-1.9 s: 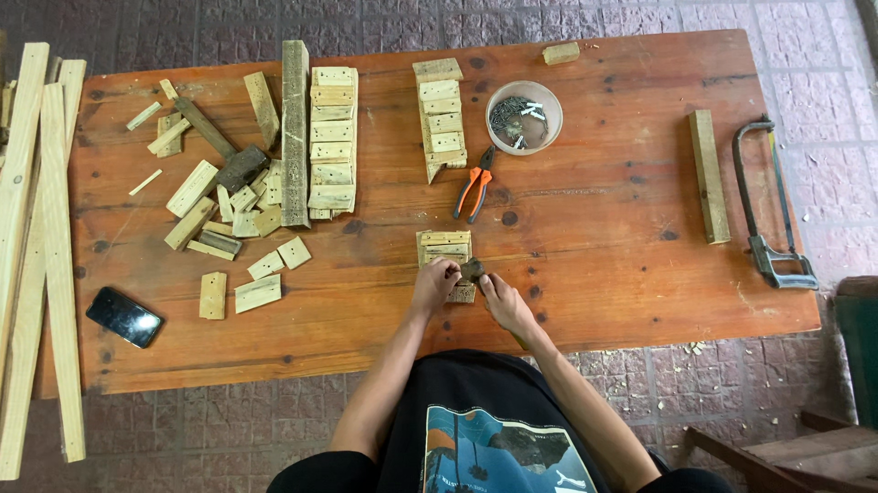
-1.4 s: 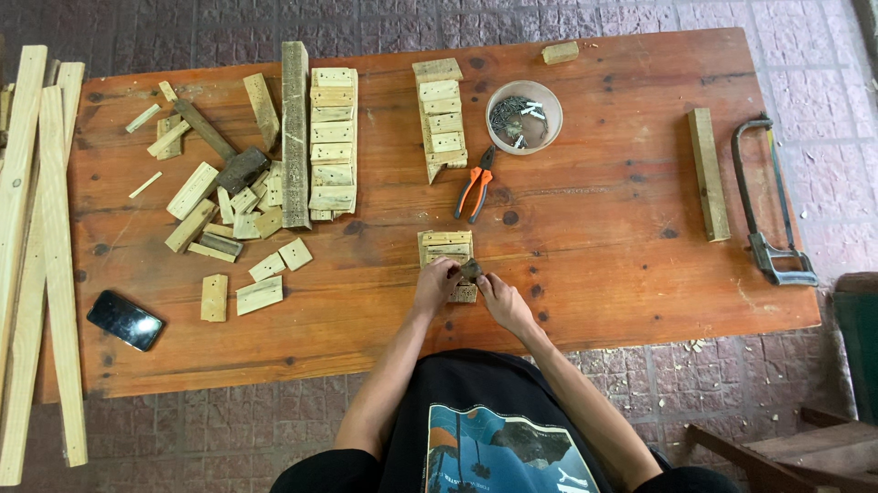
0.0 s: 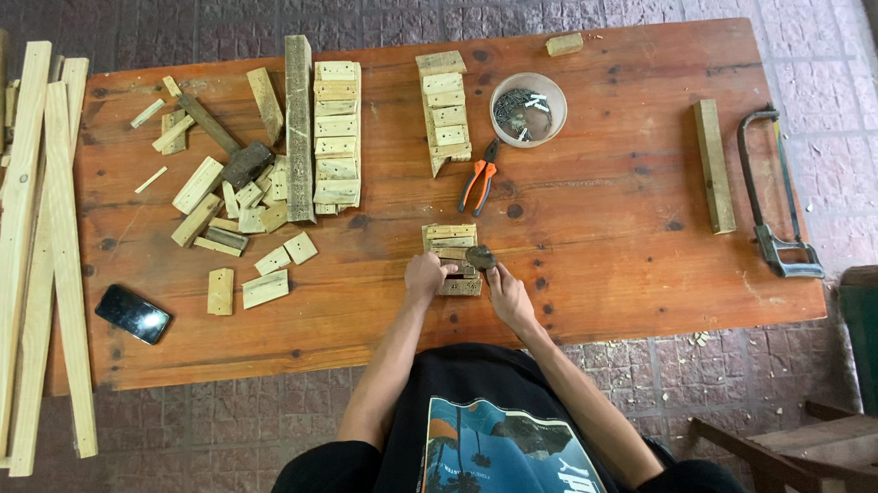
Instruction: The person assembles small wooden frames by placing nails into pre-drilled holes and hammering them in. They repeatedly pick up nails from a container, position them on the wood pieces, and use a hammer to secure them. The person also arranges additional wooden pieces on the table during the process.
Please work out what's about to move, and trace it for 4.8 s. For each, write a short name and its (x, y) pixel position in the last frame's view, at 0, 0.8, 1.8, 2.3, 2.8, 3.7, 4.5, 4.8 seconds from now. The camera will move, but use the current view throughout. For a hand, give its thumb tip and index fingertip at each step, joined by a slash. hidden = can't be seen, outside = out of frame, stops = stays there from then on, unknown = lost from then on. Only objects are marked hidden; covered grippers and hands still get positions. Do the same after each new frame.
hammer with yellow handle: (499, 282) (492, 292) (512, 275) (510, 241) stops
left hand: (452, 267)/(441, 272) (450, 266)/(442, 272) (454, 267)/(440, 273) (472, 245)/(466, 252) (486, 210)/(482, 221) (500, 169)/(500, 181) stops
right hand: (492, 269)/(489, 271) (480, 277)/(482, 285) (498, 264)/(508, 271) (501, 243)/(510, 236) (500, 233)/(510, 226) (528, 137)/(528, 134) stops

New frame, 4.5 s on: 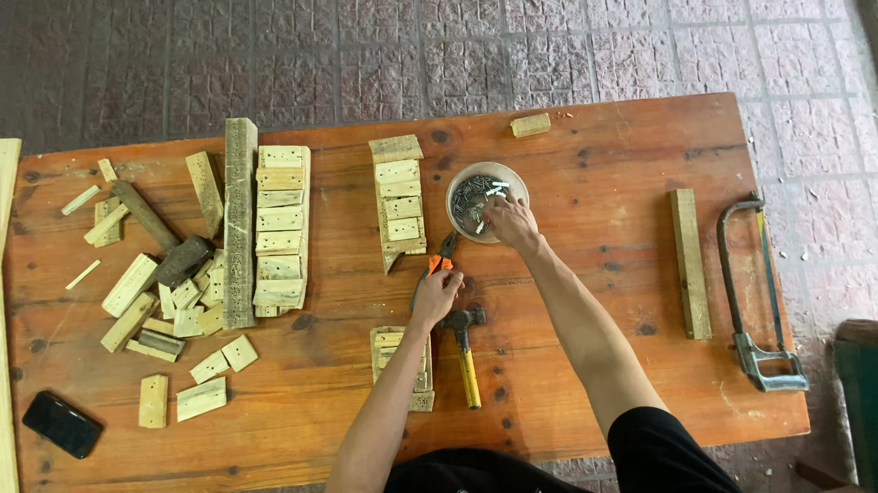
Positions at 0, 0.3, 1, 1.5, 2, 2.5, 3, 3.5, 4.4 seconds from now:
hammer with yellow handle: (465, 352) (465, 352) (465, 352) (465, 352) (465, 352) (472, 345) (462, 368) (429, 396) (421, 409)
left hand: (460, 276)/(461, 286) (456, 275)/(457, 286) (454, 275)/(456, 288) (455, 279)/(455, 286) (445, 335)/(444, 325) (390, 374)/(390, 367) stops
right hand: (492, 223)/(490, 222) (492, 226)/(489, 223) (491, 224)/(491, 218) (490, 225)/(494, 225) (449, 324)/(461, 319) (455, 349)/(477, 339) (454, 363)/(462, 358) (421, 389)/(422, 388) (404, 397)/(413, 396)

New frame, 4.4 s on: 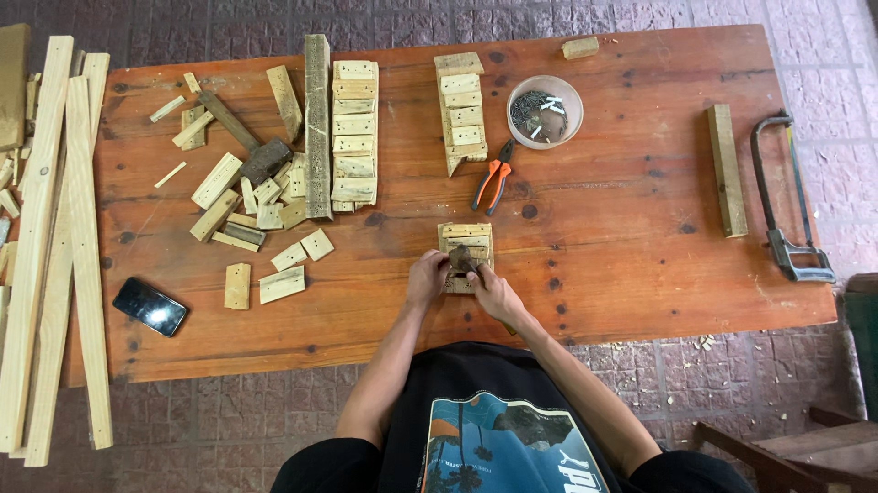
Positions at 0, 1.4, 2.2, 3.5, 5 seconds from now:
hammer with yellow handle: (484, 288) (480, 283) (483, 287) (481, 285) (530, 259)
right hand: (470, 275)/(475, 280) (469, 275)/(473, 273) (468, 278)/(474, 278) (468, 278)/(474, 279) (516, 265)/(524, 255)

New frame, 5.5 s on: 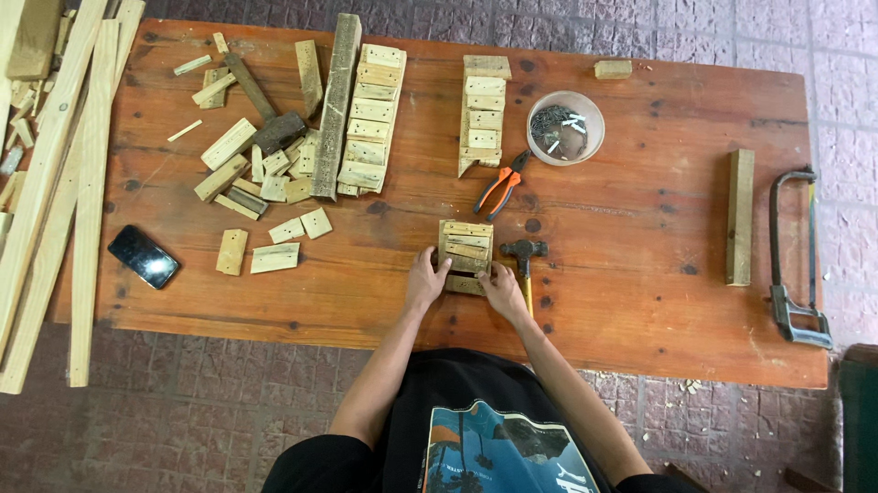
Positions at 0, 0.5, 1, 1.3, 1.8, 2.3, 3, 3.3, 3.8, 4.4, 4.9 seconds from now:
small rectangular drilled wood slat: (287, 230) (287, 230) (287, 230) (287, 230) (287, 230) (287, 230) (320, 237) (367, 253) (451, 283) (469, 283) (468, 282)
small square drilled wood piece: (316, 223) (316, 223) (316, 223) (316, 223) (314, 229) (321, 231) (331, 234) stops
left hand: (451, 262)/(435, 250) (403, 249)/(403, 249) (321, 240)/(326, 243) (294, 242)/(298, 243) (292, 244)/(297, 244) (271, 245)/(265, 236) (300, 240)/(301, 235) (349, 256)/(349, 248) (435, 287)/(435, 276) (453, 292)/(451, 278) (453, 292)/(450, 277)
right hand: (479, 273)/(491, 265) (438, 264)/(445, 255) (343, 252)/(352, 250) (316, 249)/(323, 225) (324, 242)/(323, 221) (307, 245)/(309, 228) (337, 241)/(341, 233) (380, 262)/(391, 254) (461, 295)/(472, 287) (481, 300)/(489, 286) (482, 298)/(489, 285)

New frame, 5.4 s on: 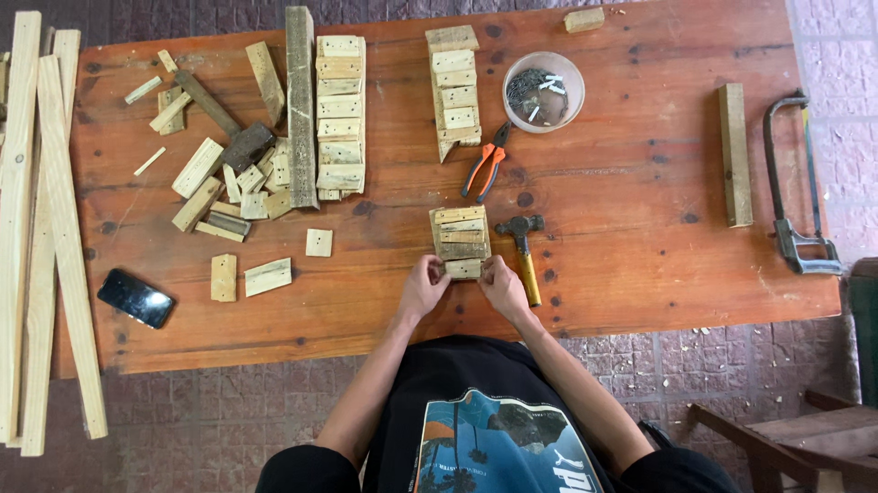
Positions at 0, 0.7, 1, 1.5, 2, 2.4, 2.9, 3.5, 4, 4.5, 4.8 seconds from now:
hammer with yellow handle: (525, 256) (525, 256) (525, 256) (525, 256) (525, 256) (525, 256) (525, 256) (530, 254) (532, 252) (515, 286) (507, 290)
left hand: (450, 277)/(441, 263) (490, 178)/(488, 177) (499, 153)/(497, 154) (502, 147)/(503, 150) (499, 153)/(499, 156) (501, 222)/(501, 213) (478, 270)/(478, 262) (470, 273)/(470, 269) stops
right hand: (481, 280)/(485, 267) (540, 165)/(543, 163) (536, 116)/(534, 114) (522, 124)/(527, 115) (533, 122)/(533, 124) (505, 222)/(513, 217) (483, 267)/(489, 265) (519, 263)/(526, 265) (523, 258)/(534, 249) (505, 280)/(510, 287) (493, 285)/(500, 291)

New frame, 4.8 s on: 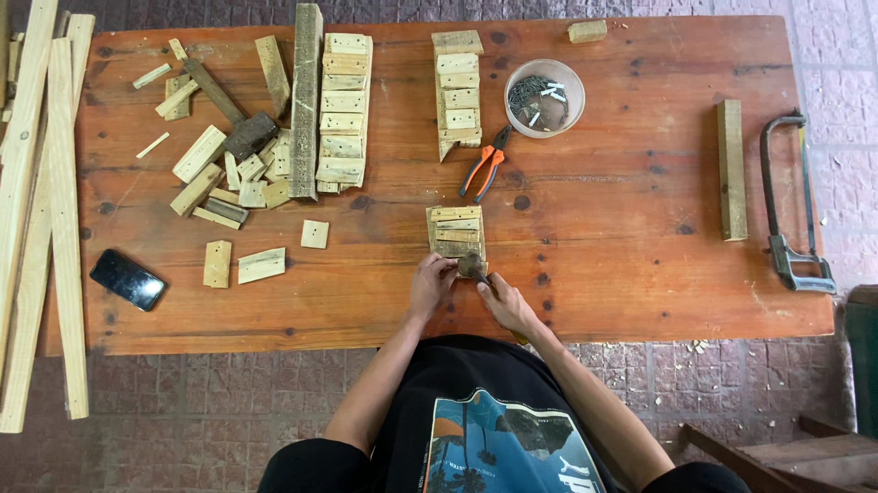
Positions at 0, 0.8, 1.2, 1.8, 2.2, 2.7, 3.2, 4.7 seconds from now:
hammer with yellow handle: (494, 290) (494, 289) (494, 288) (492, 288) (490, 292) (489, 291) (535, 263) (535, 267)
short wooden frame with slats: (457, 241) (457, 241) (457, 241) (457, 241) (457, 241) (457, 241) (457, 241) (420, 212)
small rectangular drilled wood slat: (456, 267) (456, 267) (456, 267) (456, 267) (456, 267) (456, 267) (456, 267) (423, 239)
left hand: (456, 273)/(458, 267) (457, 273)/(457, 268) (445, 268)/(442, 265) (444, 266)/(441, 265) (445, 267)/(442, 265) (445, 268)/(441, 265) (459, 271)/(436, 264) (414, 227)/(395, 226)
right hand: (480, 285)/(487, 291) (480, 285)/(488, 290) (481, 284)/(489, 290) (481, 285)/(489, 287) (478, 288)/(486, 288) (474, 288)/(483, 285) (528, 273)/(538, 257) (435, 241)/(448, 218)

